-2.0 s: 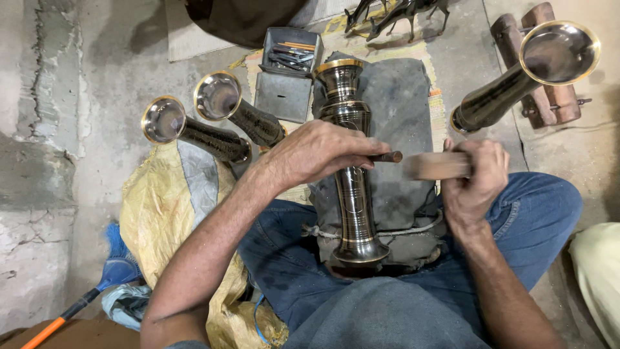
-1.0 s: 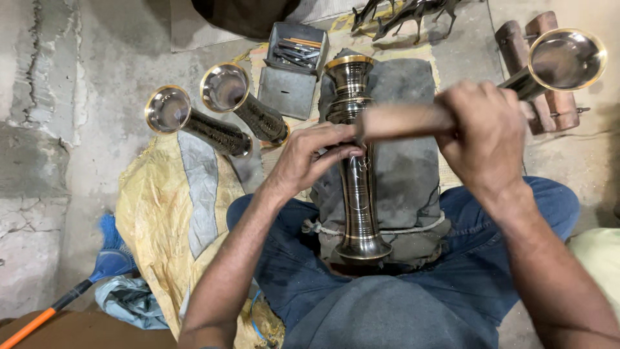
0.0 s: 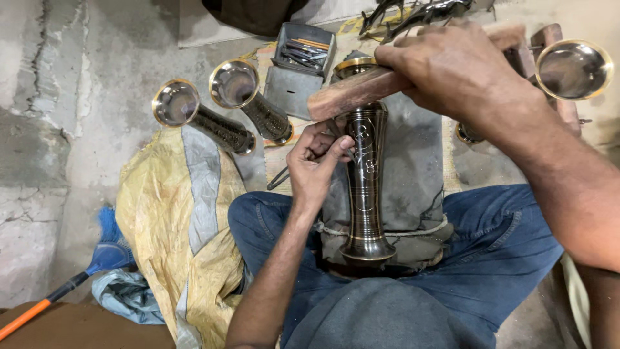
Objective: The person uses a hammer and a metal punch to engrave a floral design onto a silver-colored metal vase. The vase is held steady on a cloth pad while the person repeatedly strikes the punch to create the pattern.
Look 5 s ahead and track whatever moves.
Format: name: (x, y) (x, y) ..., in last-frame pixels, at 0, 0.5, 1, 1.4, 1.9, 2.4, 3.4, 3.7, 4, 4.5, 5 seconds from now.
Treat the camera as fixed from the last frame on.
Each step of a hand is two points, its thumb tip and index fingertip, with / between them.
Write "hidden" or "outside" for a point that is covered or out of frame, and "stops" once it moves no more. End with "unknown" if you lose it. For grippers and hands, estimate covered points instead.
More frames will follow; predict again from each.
wooden stick mallet: (417, 71) (454, 127) (463, 151) (446, 118) (422, 79) (407, 68) (416, 76) (468, 116) (470, 166) (458, 151) (448, 84)
metal engraving punch: (339, 136) (367, 144) (376, 158) (361, 147) (341, 137) (346, 136) (352, 142) (375, 146) (378, 166) (366, 176) (343, 143)
left hand: (346, 141)/(336, 122) (369, 158)/(372, 131) (367, 171)/(384, 149) (359, 159)/(363, 134) (346, 146)/(347, 126) (351, 149)/(349, 128) (358, 150)/(353, 130) (370, 164)/(376, 136) (370, 178)/(387, 157) (360, 182)/(371, 168) (348, 150)/(347, 131)
right hand: (400, 70)/(391, 56) (459, 131)/(461, 112) (462, 152)/(467, 137) (445, 123)/(448, 106) (413, 97)/(416, 67) (396, 75)/(393, 59) (409, 95)/(417, 65) (452, 117)/(465, 111) (459, 136)/(474, 134) (447, 133)/(450, 126) (433, 87)/(442, 76)

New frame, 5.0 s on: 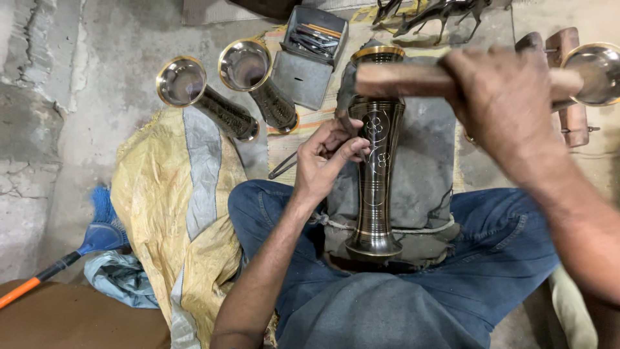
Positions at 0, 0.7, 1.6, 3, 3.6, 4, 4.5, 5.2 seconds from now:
wooden stick mallet: (465, 81) (395, 64) (392, 76) (421, 69) (363, 77) (378, 73) (452, 100) (453, 105)
metal engraving punch: (353, 136) (348, 139) (350, 139) (360, 143) (337, 157) (347, 149) (364, 147) (367, 151)
left hand: (357, 143)/(357, 123) (355, 147)/(352, 128) (359, 146)/(352, 129) (364, 156)/(362, 138) (346, 157)/(337, 152) (357, 155)/(347, 139) (370, 157)/(362, 139) (371, 165)/(366, 144)
right hand: (449, 84)/(460, 72) (395, 86)/(385, 53) (390, 95)/(375, 65) (420, 87)/(429, 63) (357, 89)/(341, 76) (373, 89)/(365, 69) (446, 115)/(459, 93) (440, 114)/(445, 93)

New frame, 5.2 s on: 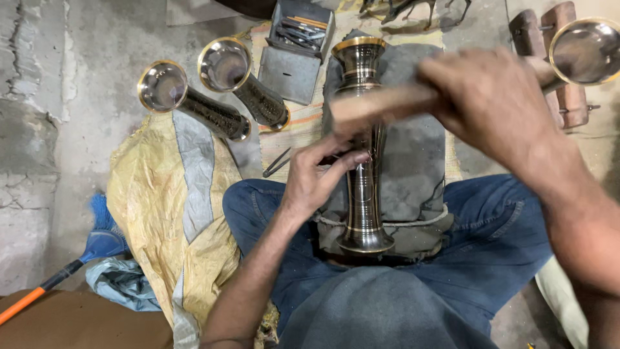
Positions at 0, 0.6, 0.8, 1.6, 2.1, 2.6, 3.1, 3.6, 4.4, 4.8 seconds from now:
wooden stick mallet: (441, 93) (376, 75) (377, 80) (443, 84) (455, 143) (467, 180) (435, 108) (423, 82) (401, 88) (444, 86)
metal engraving punch: (356, 145) (332, 162) (333, 164) (350, 148) (378, 151) (392, 177) (350, 147) (344, 154) (342, 154) (351, 155)
left hand: (361, 159)/(356, 138) (341, 159)/(329, 154) (342, 160)/(328, 156) (364, 153)/(353, 133) (381, 165)/(386, 136) (375, 188)/(395, 171) (357, 157)/(349, 133) (353, 159)/(343, 155) (355, 158)/(339, 159) (361, 159)/(347, 151)
right hand: (429, 104)/(432, 82) (365, 82)/(347, 70) (361, 86)/(347, 75) (423, 94)/(422, 72) (459, 151)/(469, 137) (442, 152)/(463, 153) (428, 116)/(425, 89) (403, 88)/(394, 72) (390, 100)/(380, 69) (417, 92)/(413, 75)

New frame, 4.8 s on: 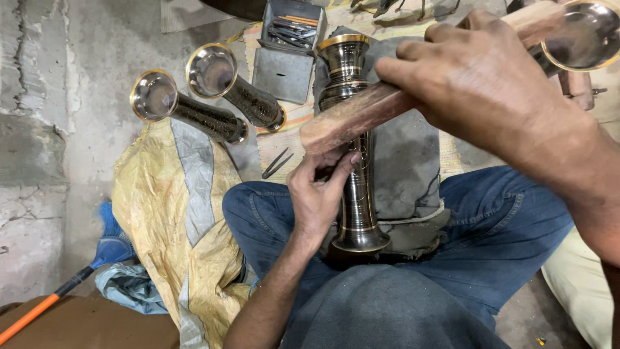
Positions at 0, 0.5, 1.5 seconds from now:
wooden stick mallet: (431, 80) (451, 100) (484, 141)
metal engraving punch: (344, 154) (372, 142) (391, 154)
left hand: (354, 158)/(340, 150) (378, 160)/(372, 129) (386, 170)/(394, 143)
right hand: (404, 87)/(398, 70) (429, 123)/(444, 118) (447, 140)/(462, 143)

